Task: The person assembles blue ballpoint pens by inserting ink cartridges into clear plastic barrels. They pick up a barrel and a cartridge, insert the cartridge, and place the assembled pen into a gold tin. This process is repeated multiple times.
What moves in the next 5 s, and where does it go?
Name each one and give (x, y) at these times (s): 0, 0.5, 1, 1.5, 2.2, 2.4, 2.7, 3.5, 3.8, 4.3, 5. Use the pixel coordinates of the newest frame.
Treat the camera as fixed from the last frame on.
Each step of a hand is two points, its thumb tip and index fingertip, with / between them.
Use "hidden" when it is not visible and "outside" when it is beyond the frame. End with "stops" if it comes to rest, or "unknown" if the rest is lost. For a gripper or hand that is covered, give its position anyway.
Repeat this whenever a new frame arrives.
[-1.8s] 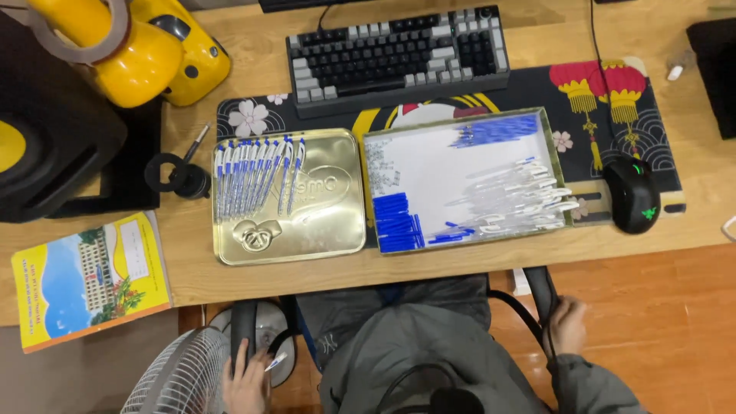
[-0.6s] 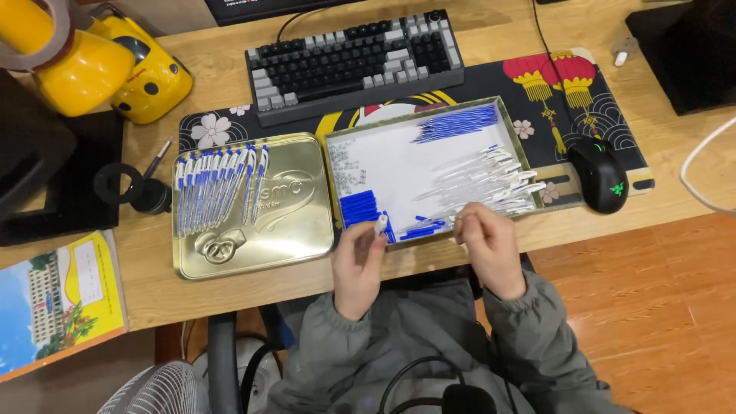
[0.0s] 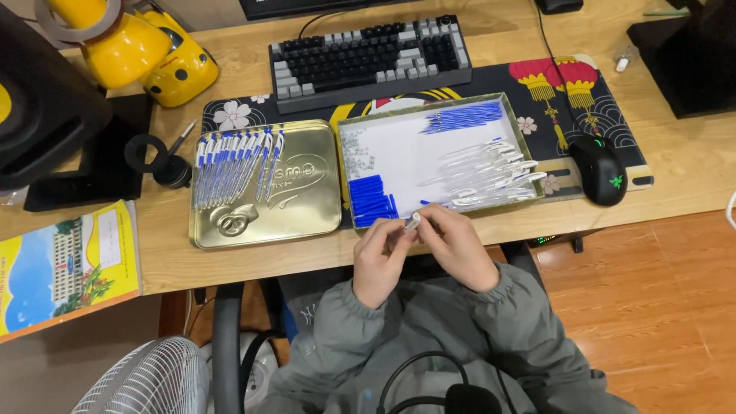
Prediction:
clear pen barrel with white clip: (408, 227) (402, 221) (406, 219) (403, 204) (351, 152) (344, 151) (346, 152) (360, 157) (364, 162) (363, 162) (359, 158)
thin blue ink cartridge: hidden hidden hidden hidden hidden hidden hidden (457, 110) (432, 108) (419, 97) (357, 163)
left hand: (413, 229)/(408, 222) (406, 225)/(404, 216) (407, 227)/(406, 212) (407, 218)/(398, 194) (357, 157)/(355, 150) (348, 157)/(349, 145) (348, 159)/(348, 142) (360, 167)/(362, 150) (363, 169)/(367, 152) (362, 169)/(365, 152) (357, 166)/(361, 148)
right hand: (418, 219)/(409, 226) (414, 221)/(414, 213) (415, 201)/(421, 185) (406, 189)/(407, 181) (459, 137)/(460, 128) (457, 132)/(458, 124) (461, 124)/(462, 121) (446, 127)/(441, 121) (417, 121)/(412, 116) (404, 111)/(397, 105) (385, 166)/(373, 155)

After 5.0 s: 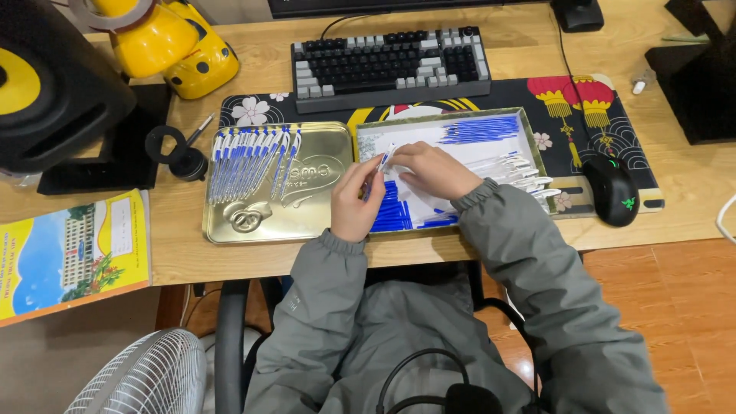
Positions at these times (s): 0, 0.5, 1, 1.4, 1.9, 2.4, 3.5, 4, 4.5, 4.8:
clear pen barrel with white clip: (381, 164) (381, 167) (375, 163) (363, 158) (363, 155) (368, 158) (400, 205) (409, 197) stops
blue pen push button: hidden hidden hidden hidden hidden hidden hidden (445, 157) (440, 162) (434, 168)
left hand: (378, 172)/(383, 155) (381, 174)/(385, 157) (376, 173)/(377, 153) (366, 166)/(363, 148) (364, 165)/(362, 146) (368, 167)/(368, 150) (400, 208)/(401, 190) (406, 209)/(405, 190) (412, 211)/(409, 193) (408, 211)/(410, 194)
right hand: (402, 173)/(390, 162) (401, 171)/(399, 169) (404, 165)/(400, 163) (400, 158)/(395, 155) (393, 177)/(390, 175) (395, 179)/(394, 177) (407, 214)/(402, 205) (430, 170)/(431, 159) (423, 176)/(427, 165) (423, 184)/(424, 175)

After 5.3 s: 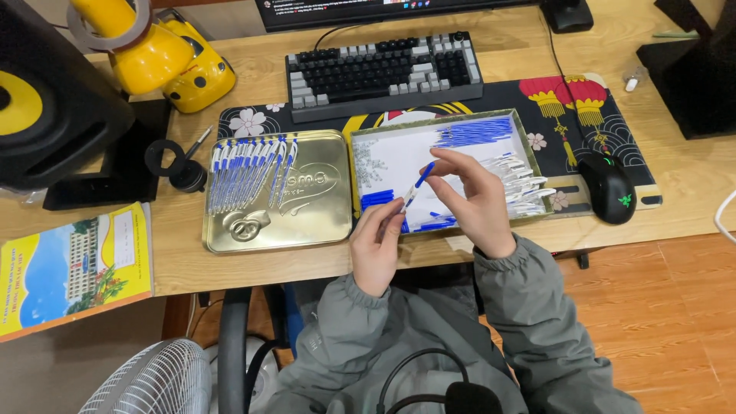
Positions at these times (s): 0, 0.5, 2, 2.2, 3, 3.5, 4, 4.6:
clear pen barrel with white clip: (406, 204) (392, 205) (392, 211) (396, 213) (405, 221) (393, 217) (336, 182) (286, 165)
blue pen push button: (424, 175) (413, 182) (413, 197) (416, 198) (430, 206) (415, 201) (350, 157) hidden
left hand: (400, 214)/(401, 197) (389, 213)/(392, 195) (389, 220)/(382, 221) (392, 221)/(384, 223) (405, 225)/(397, 222) (394, 221)/(387, 215) (335, 192)/(334, 192) (315, 174)/(302, 165)
right hand: (427, 182)/(428, 155) (440, 177)/(418, 168) (440, 219)/(430, 192) (438, 219)/(425, 197) (426, 227)/(418, 210) (434, 224)/(419, 197) (449, 213)/(443, 183) (492, 171)/(487, 166)

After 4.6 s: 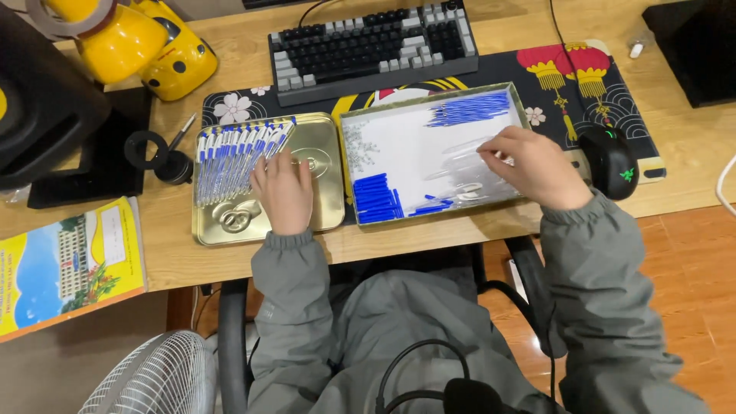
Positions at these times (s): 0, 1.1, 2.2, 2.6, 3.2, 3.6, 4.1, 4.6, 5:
clear pen barrel with white clip: (474, 154) (334, 158) (329, 153) (338, 155) (344, 171) (342, 174) (362, 154) (377, 173) (382, 162)
left hand: (305, 161)/(291, 152) (341, 169)/(350, 166) (336, 167)/(334, 164) (341, 169)/(340, 166) (355, 176)/(354, 162) (361, 172)/(357, 168) (372, 155)/(356, 144) (386, 180)/(372, 152) (370, 182)/(364, 160)
right hand: (489, 151)/(484, 147) (351, 185)/(346, 182) (364, 159)/(357, 150) (376, 165)/(366, 156) (357, 174)/(352, 155) (377, 153)/(373, 145) (413, 136)/(413, 128) (395, 164)/(397, 153) (408, 144)/(407, 132)

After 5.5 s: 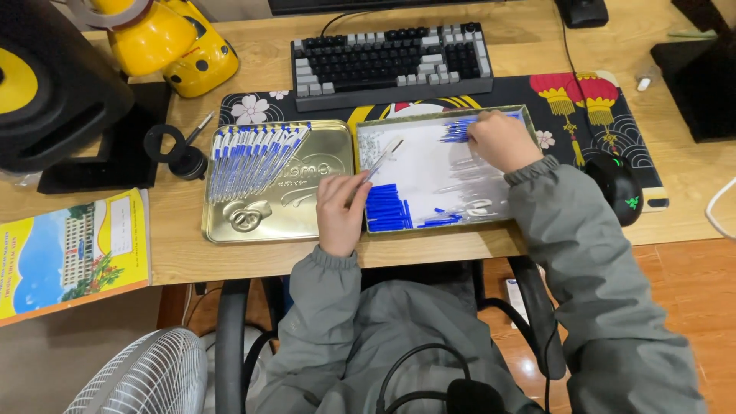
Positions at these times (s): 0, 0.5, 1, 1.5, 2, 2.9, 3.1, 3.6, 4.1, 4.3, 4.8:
clear pen barrel with white clip: (379, 163) (380, 166) (381, 170) (386, 171) (383, 173) (381, 172) (380, 173) (385, 175) stops
thin blue ink cartridge: hidden (478, 127) (474, 123) (462, 128) (420, 146) (374, 179) (373, 180) (376, 181) stops
blue pen push button: hidden hidden hidden hidden hidden hidden (431, 182) (438, 145) (433, 151) (436, 152) (432, 157)
right hand: (474, 142)/(474, 136) (478, 124)/(477, 116) (454, 135)/(455, 130) (437, 141)/(434, 139) (414, 157)/(413, 143) (428, 209)/(433, 209) (422, 196)/(419, 191) (450, 140)/(444, 132) (455, 141)/(451, 131) (455, 138)/(451, 130) (445, 144)/(444, 140)

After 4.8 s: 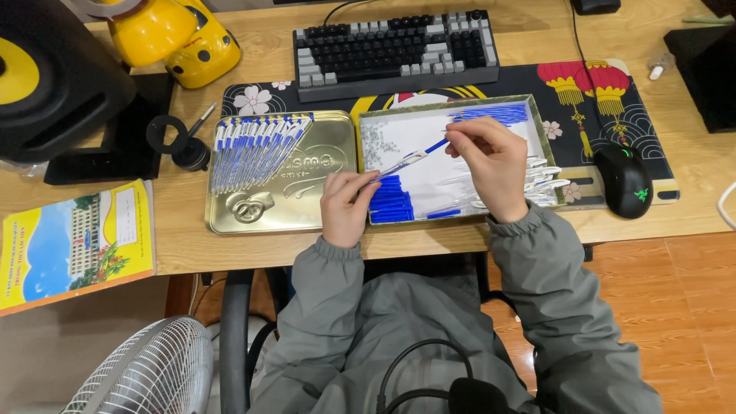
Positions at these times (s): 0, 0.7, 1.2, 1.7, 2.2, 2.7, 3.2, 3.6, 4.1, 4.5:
clear pen barrel with white clip: (394, 168) (395, 165) (391, 168) (397, 188) (380, 192) (371, 181) (385, 191) (389, 199) stops
blue pen push button: (437, 146) (433, 142) (410, 153) (419, 176) (402, 190) (397, 175) (413, 186) (420, 196) (422, 197) (414, 197)
left hand: (376, 183)/(375, 172) (376, 184)/(374, 171) (374, 185)/(373, 173) (388, 200)/(386, 186) (367, 192)/(367, 182) (352, 184)/(351, 175) (366, 197)/(366, 186) (375, 206)/(376, 196) (388, 202)/(390, 192) (378, 200)/(381, 193)
right hand: (451, 133)/(450, 128) (447, 140)/(443, 123) (428, 163)/(421, 140) (430, 174)/(424, 155) (412, 191)/(410, 179) (425, 197)/(415, 165) (420, 194)/(419, 177) (427, 198)/(420, 188) (438, 189)/(439, 148) (412, 203)/(414, 190)

